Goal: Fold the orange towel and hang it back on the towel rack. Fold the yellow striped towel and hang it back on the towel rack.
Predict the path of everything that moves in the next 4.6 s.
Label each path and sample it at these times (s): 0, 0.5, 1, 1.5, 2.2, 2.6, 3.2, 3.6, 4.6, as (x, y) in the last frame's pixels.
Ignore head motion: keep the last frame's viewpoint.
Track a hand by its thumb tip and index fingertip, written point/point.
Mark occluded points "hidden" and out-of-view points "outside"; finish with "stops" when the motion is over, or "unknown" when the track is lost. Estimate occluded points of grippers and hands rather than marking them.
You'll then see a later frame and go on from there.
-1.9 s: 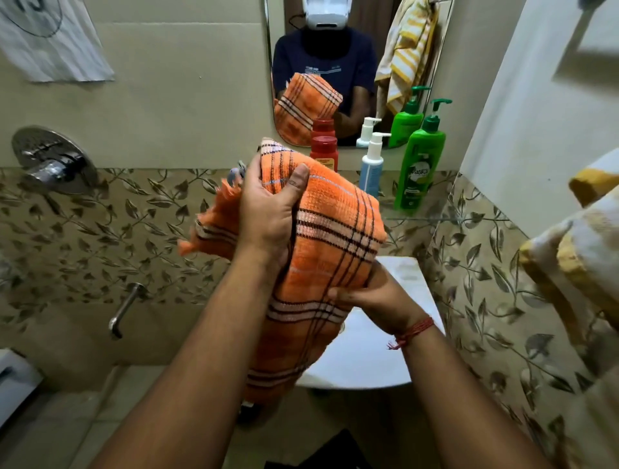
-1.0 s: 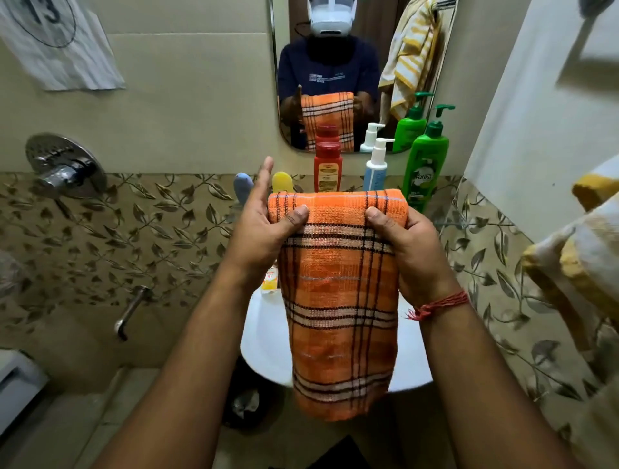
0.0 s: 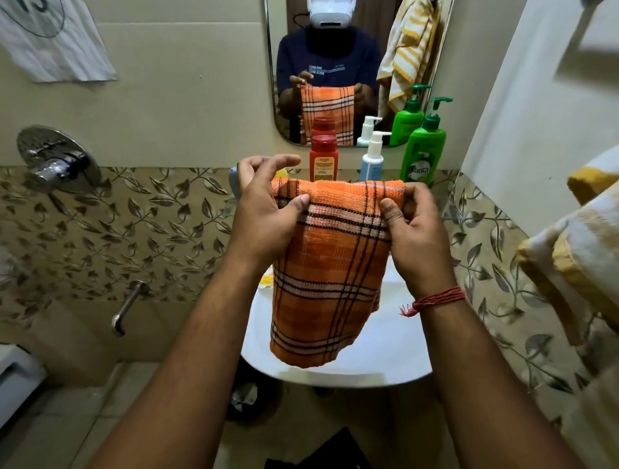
orange plaid towel: (327, 263) (333, 280) (353, 282) (372, 216) outside (598, 55) (593, 59) (592, 47) (588, 19)
yellow and white striped towel: (582, 256) (582, 256) (582, 256) (582, 256) (582, 256) (582, 256) (582, 256) (582, 256) outside
left hand: (307, 195)/(300, 159) (306, 224)/(311, 186) (325, 231)/(330, 192) (356, 142)/(365, 125) outside outside outside outside outside
right hand: (384, 198)/(386, 193) (365, 235)/(379, 198) (381, 224)/(395, 204) (410, 158)/(433, 148) outside outside outside outside outside

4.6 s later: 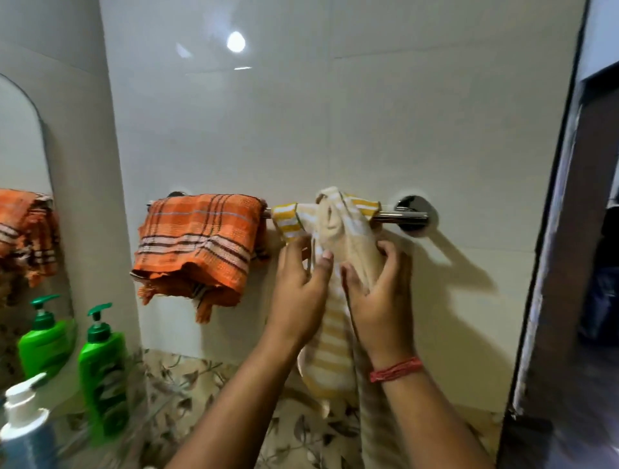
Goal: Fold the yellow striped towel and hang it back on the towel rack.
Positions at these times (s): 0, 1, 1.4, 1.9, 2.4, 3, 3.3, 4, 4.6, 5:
yellow and white striped towel: (339, 285) (346, 292) (346, 314) outside outside outside outside outside outside outside
left hand: (329, 253)/(318, 238) (373, 359)/(358, 326) (416, 467)/(388, 442) outside outside outside outside outside outside outside
right hand: (346, 264)/(372, 245) (390, 376)/(362, 355) (375, 396)/(361, 382) outside outside outside outside outside outside (53, 402)/(41, 421)

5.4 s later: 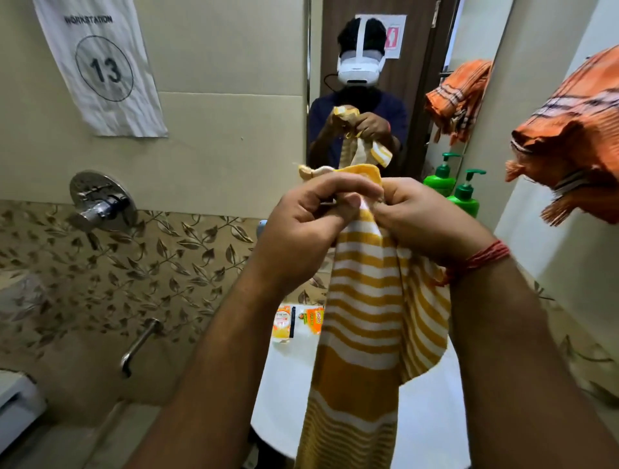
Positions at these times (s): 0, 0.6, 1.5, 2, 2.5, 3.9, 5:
yellow and white striped towel: (372, 314) (356, 347) (365, 344) (339, 348) (349, 330) (369, 358) (351, 370)
left hand: (350, 204)/(372, 181) (387, 161)/(373, 174) (349, 232)/(352, 240) (342, 245)/(332, 184) (229, 208)/(246, 190) (345, 234)/(361, 241) (374, 256)/(376, 231)
right hand: (350, 202)/(344, 210) (365, 200)/(374, 159) (356, 230)/(353, 225) (393, 248)/(380, 221) (426, 307)/(414, 285) (406, 265)/(388, 259) (426, 340)/(384, 280)

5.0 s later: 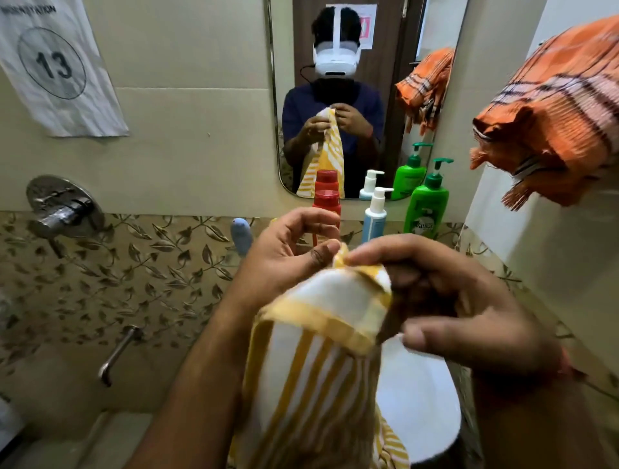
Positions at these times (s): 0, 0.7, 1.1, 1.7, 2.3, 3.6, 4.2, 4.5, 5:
yellow and white striped towel: (314, 367) (314, 377) (324, 372) (344, 385) (322, 420) (238, 451) outside outside (277, 431)
left hand: (339, 251)/(339, 224) (324, 250)/(332, 209) (330, 252)/(331, 240) (347, 263)/(350, 254) (313, 295)/(322, 288) (78, 250)/(70, 249) (331, 381)/(318, 365) (308, 353)/(303, 353) (153, 246)/(142, 260)
right hand: (384, 333)/(340, 276) (322, 263)/(339, 274) (339, 256)/(353, 272) (355, 254)/(360, 260) (326, 336)/(328, 344) (315, 430)/(346, 431) (311, 374)/(305, 382) (328, 382)/(332, 399) (367, 398)/(389, 415)

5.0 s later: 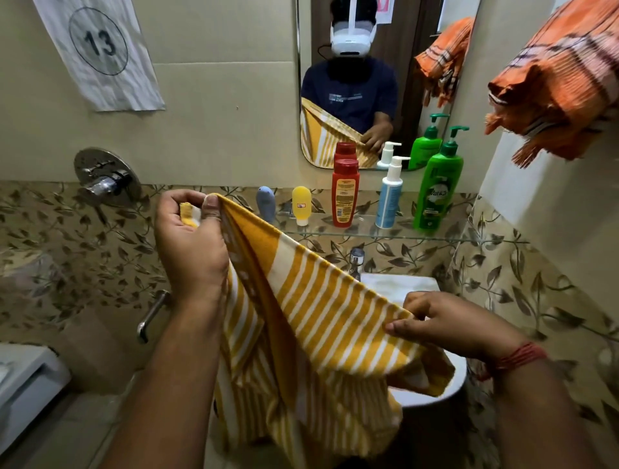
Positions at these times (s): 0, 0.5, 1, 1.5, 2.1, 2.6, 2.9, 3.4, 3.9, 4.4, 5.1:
yellow and white striped towel: (309, 338) (297, 321) (304, 312) (322, 308) (337, 304) (335, 307) (337, 310) (339, 315) (335, 303) (334, 290) (341, 302)
left hand: (208, 191)/(202, 199) (193, 187)/(185, 194) (203, 188)/(194, 193) (281, 170)/(284, 173) (341, 189)/(335, 176) (340, 208)/(342, 193) (345, 213)/(348, 198) (346, 212)/(351, 204) (312, 200)/(315, 190) (236, 214)/(225, 189) (229, 219)/(223, 191)
right hand: (383, 324)/(401, 338) (402, 314)/(410, 334) (413, 300)/(411, 306) (397, 230)/(383, 219) (335, 213)/(335, 210) (344, 208)/(352, 209) (350, 210)/(361, 211) (353, 210)/(363, 214) (336, 239)/(341, 230) (415, 285)/(430, 296) (436, 241)/(422, 263)

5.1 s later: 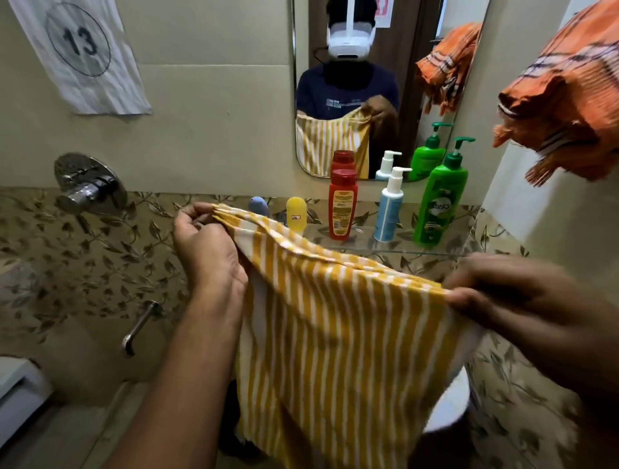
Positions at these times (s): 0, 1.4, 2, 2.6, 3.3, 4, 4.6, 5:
yellow and white striped towel: (339, 343) (339, 343) (362, 346) (364, 337) (363, 339) (355, 375) (344, 383) (347, 366)
left hand: (215, 238)/(208, 208) (207, 250)/(201, 212) (223, 248)/(242, 217) (235, 220)/(237, 194) (196, 225)/(183, 194) (274, 232)/(279, 225) (342, 239)/(338, 225) (337, 233)/(340, 221)
right hand: (455, 287)/(435, 307) (468, 262)/(457, 250) (512, 223)/(520, 218) (514, 214)/(519, 204) (540, 218)/(541, 199) (452, 292)/(453, 284) (357, 245)/(348, 237) (341, 232)/(351, 226)

